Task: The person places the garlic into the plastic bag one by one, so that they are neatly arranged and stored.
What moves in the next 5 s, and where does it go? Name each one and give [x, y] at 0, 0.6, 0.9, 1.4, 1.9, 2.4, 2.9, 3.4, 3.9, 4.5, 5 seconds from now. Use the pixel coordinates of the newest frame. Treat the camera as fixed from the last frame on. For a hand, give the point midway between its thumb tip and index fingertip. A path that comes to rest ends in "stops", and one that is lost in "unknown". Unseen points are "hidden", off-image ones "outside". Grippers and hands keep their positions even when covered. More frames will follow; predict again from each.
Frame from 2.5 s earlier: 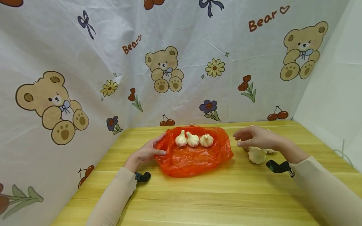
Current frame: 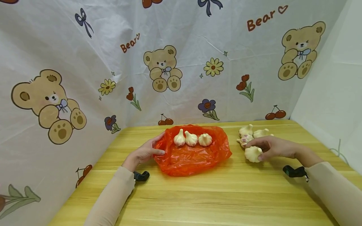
white garlic bulb: [253, 154] [246, 145] [243, 140] [232, 135] [215, 131] [204, 129] [193, 131] [182, 138] [179, 145] [180, 150] [179, 149]
right hand: [255, 153] [248, 142] [245, 138] [234, 132] [215, 129] [204, 128] [193, 131] [181, 137] [178, 144] stops

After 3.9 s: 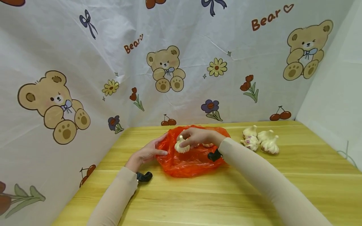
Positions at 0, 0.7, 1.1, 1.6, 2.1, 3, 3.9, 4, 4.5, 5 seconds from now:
right hand: [181, 145] [182, 147] [182, 148] [183, 145] [186, 144] [198, 143] [225, 141] [228, 140] [243, 136] [261, 130]

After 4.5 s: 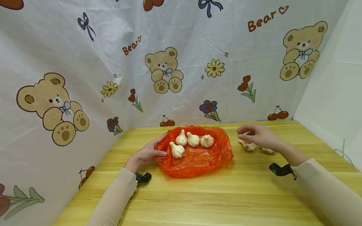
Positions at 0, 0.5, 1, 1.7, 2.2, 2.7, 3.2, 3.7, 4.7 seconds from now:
white garlic bulb: [269, 150] [269, 150] [269, 150] [267, 146] [268, 146] [267, 147] [267, 147] [266, 141] [248, 134]
right hand: [241, 136] [258, 130] [269, 129] [271, 138] [270, 144] [270, 148] [271, 149] [268, 143] [250, 137]

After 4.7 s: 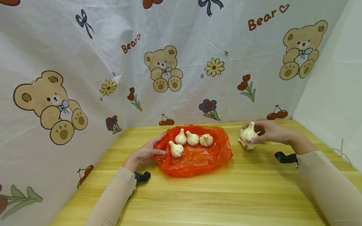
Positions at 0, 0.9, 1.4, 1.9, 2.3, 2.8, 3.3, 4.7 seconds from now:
white garlic bulb: [249, 134] [229, 130] [218, 129] [204, 131] [195, 134] [190, 138] [190, 142] [191, 148]
right hand: [249, 137] [230, 133] [218, 132] [205, 134] [197, 137] [192, 141] [191, 145] [192, 145]

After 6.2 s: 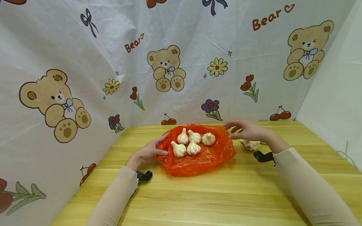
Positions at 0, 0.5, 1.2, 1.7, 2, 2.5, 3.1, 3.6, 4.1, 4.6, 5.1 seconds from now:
purple-streaked garlic bulb: [251, 145] [251, 145] [250, 143] [251, 144] [251, 144] [251, 138] [251, 133] [249, 130] [244, 128] [236, 125] [222, 123]
right hand: [229, 133] [242, 134] [249, 142] [248, 148] [249, 147] [250, 142] [250, 136] [247, 133] [242, 131] [235, 128] [222, 126]

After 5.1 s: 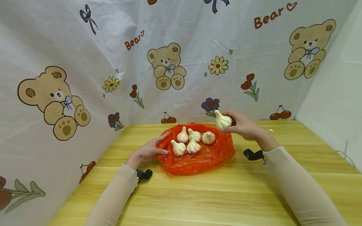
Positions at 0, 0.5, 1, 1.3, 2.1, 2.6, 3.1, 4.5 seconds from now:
purple-streaked garlic bulb: [223, 122] [210, 127] [202, 134] [200, 133] [204, 138] [205, 142] [208, 145] [208, 146]
right hand: [222, 125] [208, 128] [200, 137] [199, 134] [205, 141] [204, 142] [208, 143] [233, 134]

